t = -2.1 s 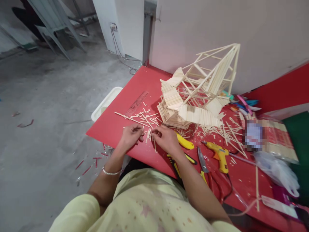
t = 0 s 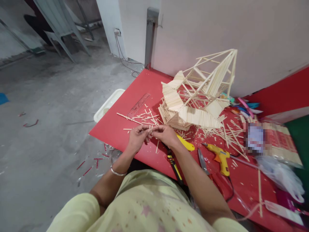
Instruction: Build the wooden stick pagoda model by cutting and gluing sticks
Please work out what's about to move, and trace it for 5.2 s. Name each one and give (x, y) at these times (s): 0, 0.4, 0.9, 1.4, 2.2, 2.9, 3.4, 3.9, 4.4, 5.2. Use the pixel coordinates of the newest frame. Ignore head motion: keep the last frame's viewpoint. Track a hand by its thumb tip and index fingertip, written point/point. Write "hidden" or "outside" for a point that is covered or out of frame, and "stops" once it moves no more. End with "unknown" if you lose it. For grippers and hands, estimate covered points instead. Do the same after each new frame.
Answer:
small bunch of short wooden sticks: (150, 130) (148, 130) (146, 130) (133, 125) (141, 124) (156, 131) (169, 135) (192, 98) (184, 94) (197, 89)
left hand: (151, 130)/(150, 129) (150, 129)/(149, 129) (144, 127)/(144, 128) (133, 124)/(133, 123) (140, 124)/(141, 123) (157, 130)/(157, 130) (169, 134)/(166, 130) (196, 99)/(192, 100) (184, 95)/(184, 95) (198, 89)/(195, 91)
right hand: (152, 133)/(149, 132) (151, 134)/(148, 132) (150, 132)/(149, 131) (147, 119)/(145, 118) (145, 124)/(144, 124) (159, 133)/(156, 131) (171, 139)/(168, 136) (201, 124)/(194, 123) (220, 123)/(213, 122) (225, 114)/(216, 116)

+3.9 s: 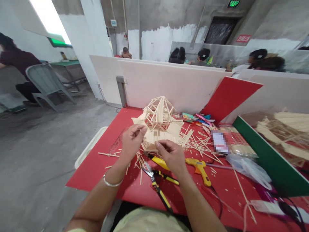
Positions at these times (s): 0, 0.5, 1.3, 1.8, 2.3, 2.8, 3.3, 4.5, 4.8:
small bunch of short wooden sticks: (146, 128) (146, 125) (151, 120) (158, 123) (158, 120) (159, 115) (159, 117) (163, 121) (163, 121)
left hand: (148, 129)/(147, 130) (146, 126)/(148, 125) (151, 121)/(151, 122) (159, 121)/(154, 124) (157, 116)/(153, 121) (157, 116)/(160, 115) (158, 114)/(154, 118) (164, 119)/(156, 118) (164, 118)/(157, 118)
right hand: (157, 144)/(155, 144) (171, 140)/(169, 141) (169, 134)/(167, 136) (161, 128)/(161, 130) (162, 127)/(162, 130) (163, 126)/(162, 129) (163, 126)/(162, 129) (164, 127)/(165, 126) (164, 127)/(165, 126)

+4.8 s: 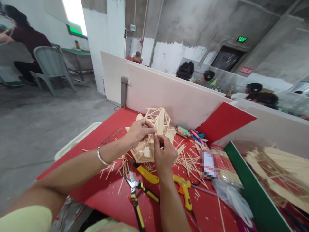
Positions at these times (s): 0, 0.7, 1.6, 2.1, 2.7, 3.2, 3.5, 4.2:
yellow hot glue gun: (184, 185) (184, 185) (182, 184) (187, 180) (188, 161) (187, 134) (177, 125) (174, 124)
small bunch of short wooden sticks: (156, 132) (156, 132) (155, 131) (153, 131) (152, 133) (146, 138) (148, 140) (149, 140)
left hand: (158, 129)/(151, 128) (159, 130)/(151, 128) (157, 132)/(151, 128) (157, 133)/(151, 129) (155, 135)/(151, 129) (147, 138)/(145, 135) (149, 140)/(147, 138) (149, 140)/(147, 139)
right hand: (156, 138)/(158, 137) (157, 139)/(158, 138) (187, 202)/(188, 199) (186, 192)/(185, 187) (181, 170)/(187, 166) (177, 143)/(190, 142) (177, 133)/(186, 127) (177, 132)/(184, 127)

